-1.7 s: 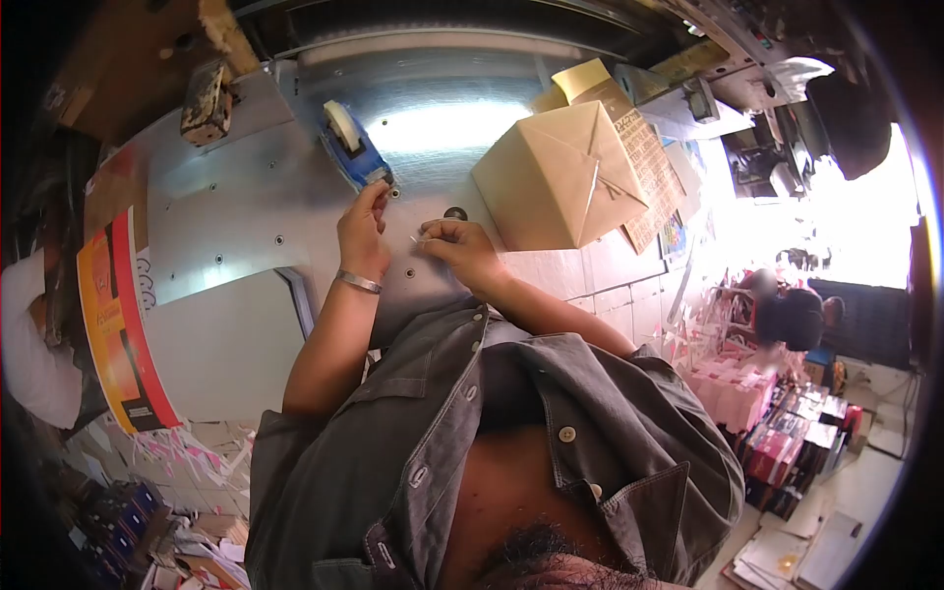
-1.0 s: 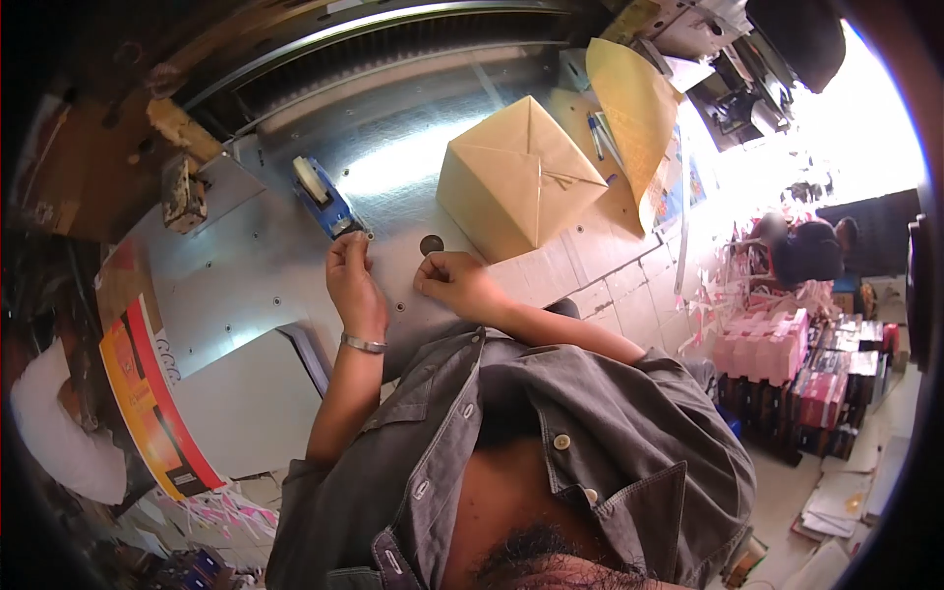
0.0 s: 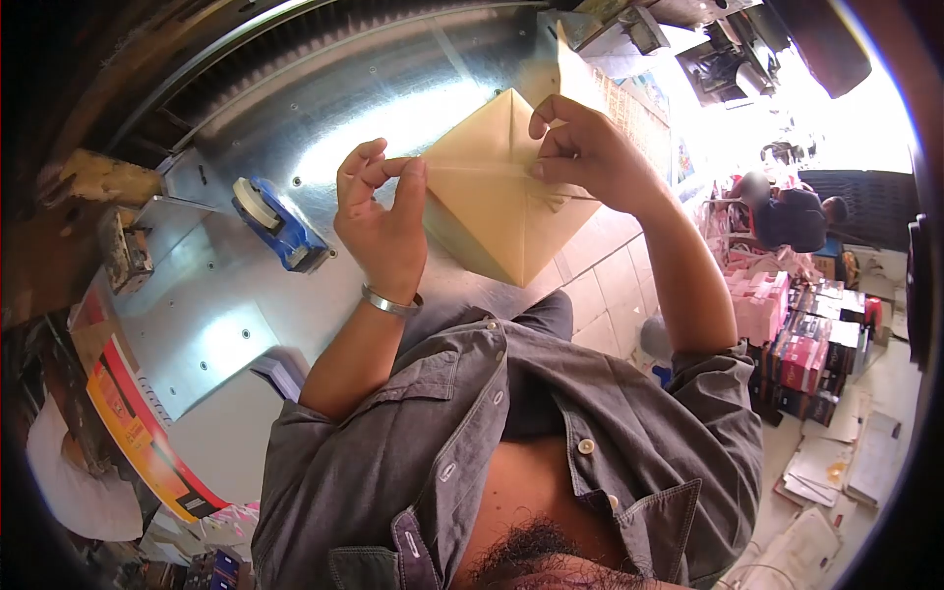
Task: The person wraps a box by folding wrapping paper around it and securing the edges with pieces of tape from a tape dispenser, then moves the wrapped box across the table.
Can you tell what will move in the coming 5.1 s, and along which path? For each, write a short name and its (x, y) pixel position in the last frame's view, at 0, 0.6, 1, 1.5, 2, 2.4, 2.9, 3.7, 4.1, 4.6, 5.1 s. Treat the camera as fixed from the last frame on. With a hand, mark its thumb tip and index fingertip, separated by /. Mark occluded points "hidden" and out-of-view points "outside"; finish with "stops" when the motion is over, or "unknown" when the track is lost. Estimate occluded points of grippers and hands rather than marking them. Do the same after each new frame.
strip of clear tape: (478, 167) (475, 168) (473, 167) (469, 167) (467, 169) (468, 170) (459, 168) (488, 171) (443, 170) (436, 162) (461, 176)
left hand: (414, 167)/(408, 161) (412, 166)/(405, 162) (414, 163)/(408, 162) (410, 164)/(404, 161) (409, 164)/(402, 163) (414, 160)/(381, 149) (398, 172)/(380, 155) (440, 195)/(438, 169) (401, 168)/(403, 156) (417, 170)/(418, 163) (437, 180)/(425, 179)
right hand: (538, 170)/(543, 144) (533, 172)/(539, 144) (535, 169)/(538, 139) (532, 171)/(536, 138) (528, 171)/(533, 136) (529, 174)/(497, 128) (537, 176)/(484, 173) (570, 202)/(541, 181) (493, 200)/(465, 158) (476, 214)/(460, 161) (485, 213)/(485, 176)

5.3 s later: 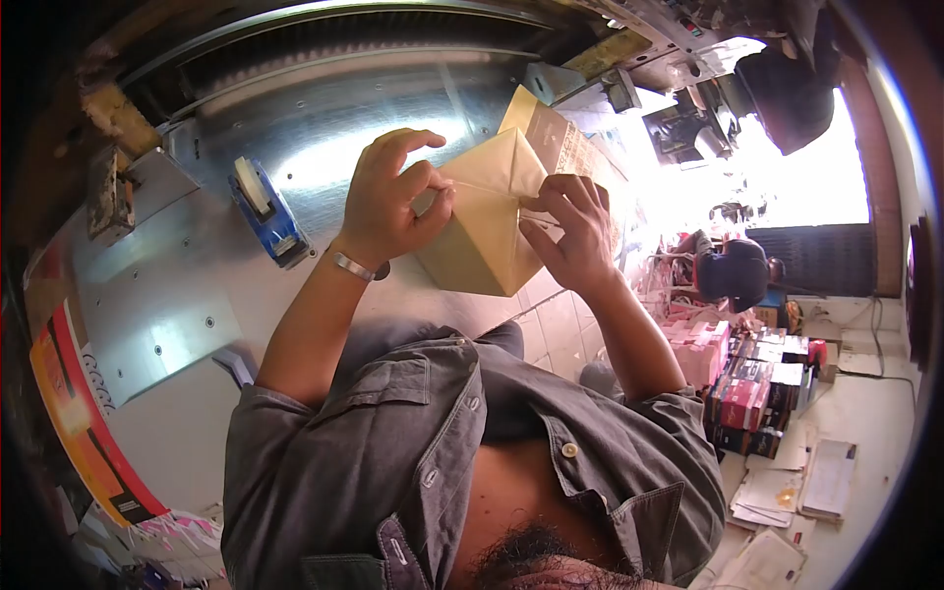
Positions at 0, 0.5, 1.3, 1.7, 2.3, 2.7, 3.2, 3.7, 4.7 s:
box wrapped in tan paper: (487, 214) (513, 215) (485, 250) (468, 248) (464, 277) (457, 272) (461, 274) (468, 274) (453, 206)
left hand: (446, 187)/(435, 187) (516, 238)/(505, 201) (515, 338)/(499, 248) (459, 339)/(450, 266) (494, 361)/(473, 275) (497, 362)/(474, 276) (495, 363)/(477, 277) (408, 386)/(305, 248) (404, 313)/(378, 270)
right hand: (523, 228)/(533, 204) (590, 212)/(586, 179) (543, 317)/(543, 267) (491, 278)/(515, 224) (516, 305)/(506, 259) (507, 302)/(490, 262) (516, 256)/(509, 212) (407, 338)/(388, 209) (457, 292)/(467, 274)

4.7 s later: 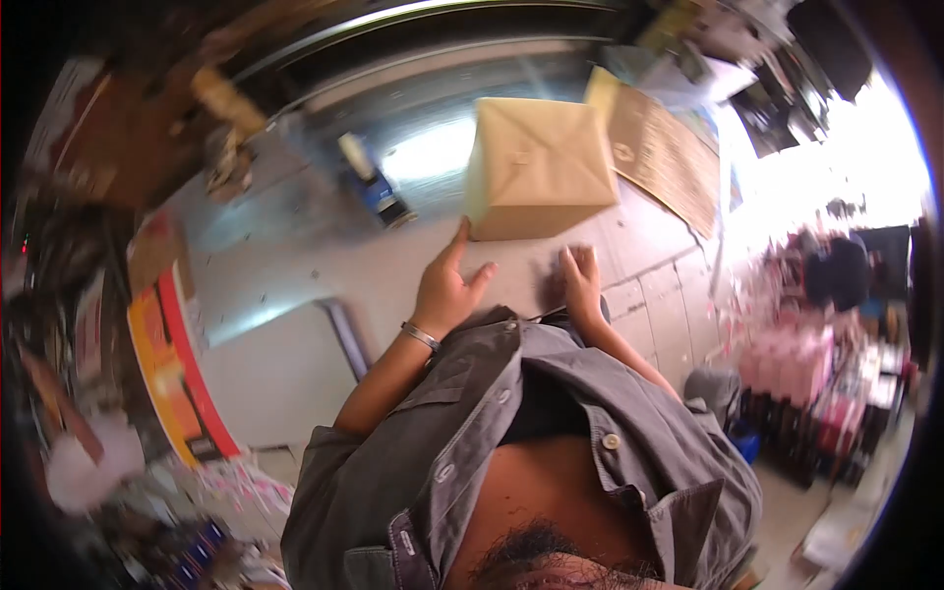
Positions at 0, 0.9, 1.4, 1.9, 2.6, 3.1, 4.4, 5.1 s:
strip of clear tape: hidden hidden (397, 222) (416, 257) (421, 259) (575, 204) (587, 171) (586, 175)
left hand: (492, 263)/(468, 223) (362, 220)/(392, 218) (371, 219)/(392, 217) (372, 220)/(392, 218) (392, 227)/(390, 228) (548, 170)/(516, 101) (560, 141)/(577, 93) (557, 144)/(570, 98)
right hand: (549, 256)/(560, 242) (377, 204)/(380, 200) (405, 233)/(411, 235) (428, 279)/(433, 279) (437, 280)/(441, 282) (596, 236)/(600, 241) (613, 198)/(619, 204) (613, 200)/(623, 210)

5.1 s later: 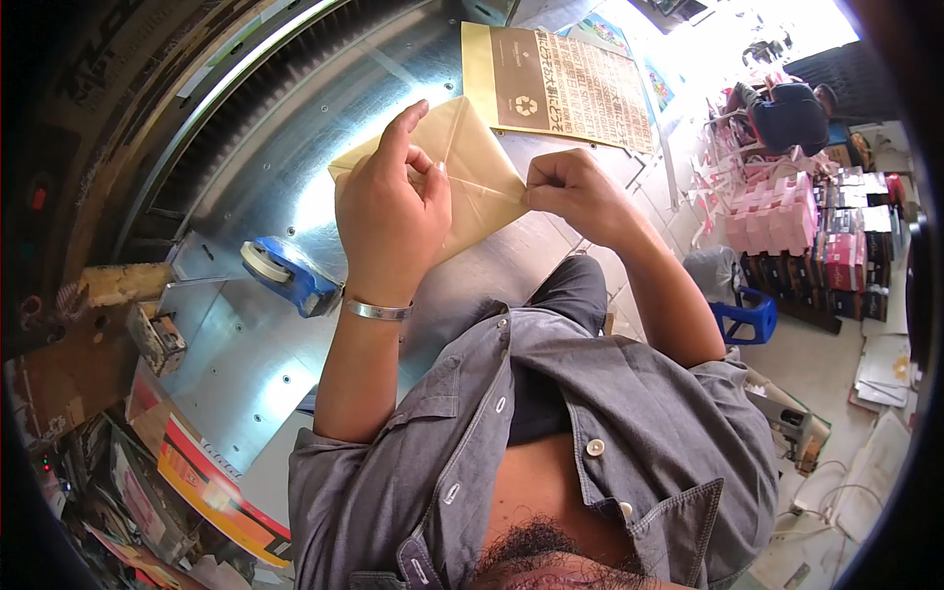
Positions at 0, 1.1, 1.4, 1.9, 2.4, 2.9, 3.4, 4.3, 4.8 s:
box wrapped in tan paper: (445, 183) (445, 183) (445, 183) (445, 183) (445, 183) (445, 183) (445, 183) (445, 183) (423, 194)
left hand: (436, 171)/(425, 113) (435, 166)/(429, 110) (436, 167)/(431, 113) (437, 168)/(432, 105) (425, 169)/(421, 98) (425, 171)/(420, 103) (422, 168)/(422, 102) (418, 167)/(420, 102) (232, 329)/(215, 293)
right hand: (529, 199)/(545, 201) (529, 198)/(545, 200) (528, 196)/(549, 200) (527, 198)/(543, 201) (522, 197)/(513, 195) (530, 205)/(535, 203) (521, 243)/(518, 198) (530, 261)/(516, 200) (386, 263)/(320, 156)

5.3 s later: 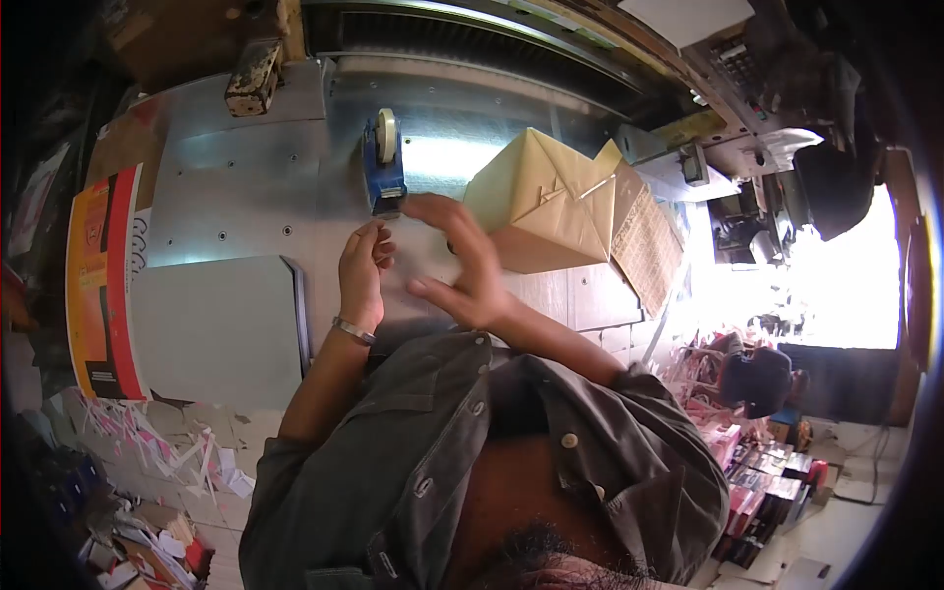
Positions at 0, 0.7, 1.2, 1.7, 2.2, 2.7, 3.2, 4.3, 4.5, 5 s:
strip of clear tape: hidden hidden (402, 213) (406, 242) (397, 251) (438, 264) (512, 248) (545, 207) stops
left hand: (370, 225)/(380, 224) (378, 211)/(395, 205) (384, 203)/(400, 204) (393, 204)/(400, 208) (391, 208)/(391, 210) (410, 237)/(406, 214) (462, 248)/(460, 238) (516, 235)/(498, 237) stops
right hand: (409, 278)/(418, 202) (389, 188)/(392, 183) (410, 226)/(411, 226) (411, 269)/(413, 268) (403, 270)/(407, 273) (457, 288)/(459, 285) (556, 281)/(551, 261) (574, 189)/(569, 166) stops

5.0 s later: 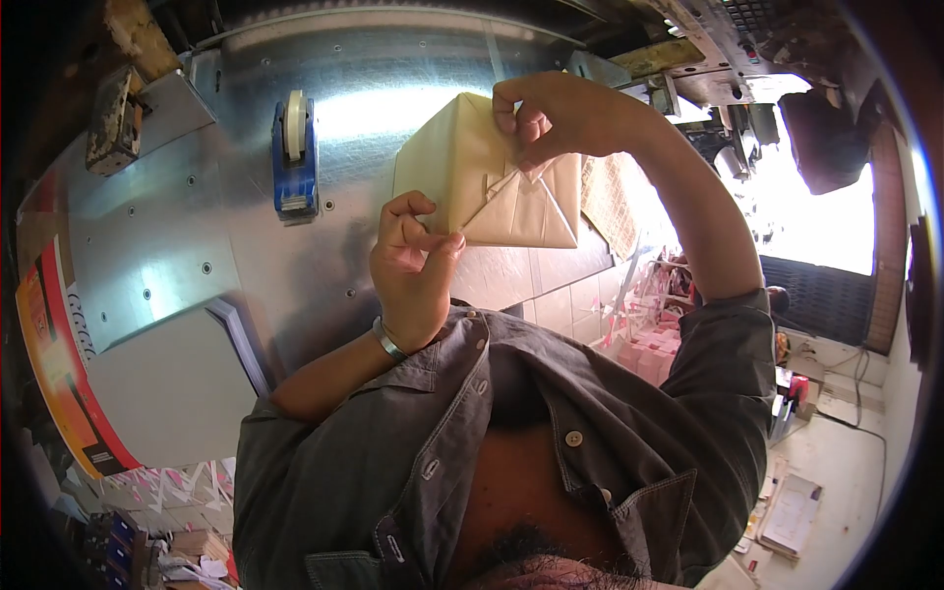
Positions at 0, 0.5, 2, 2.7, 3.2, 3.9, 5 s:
strip of clear tape: (491, 199) (490, 200) (487, 203) (487, 203) (475, 207) (478, 213) hidden
left hand: (457, 238)/(443, 250) (454, 239)/(438, 234) (450, 242)/(430, 246) (451, 236)/(437, 248) (457, 242)/(438, 252) (459, 241)/(447, 234) (304, 216)/(334, 207)
right hand: (525, 167)/(521, 131) (525, 164)/(521, 128) (516, 238)/(522, 172) (512, 241)/(523, 172) (479, 272)/(471, 223) (479, 276)/(472, 225) (365, 307)/(367, 255)

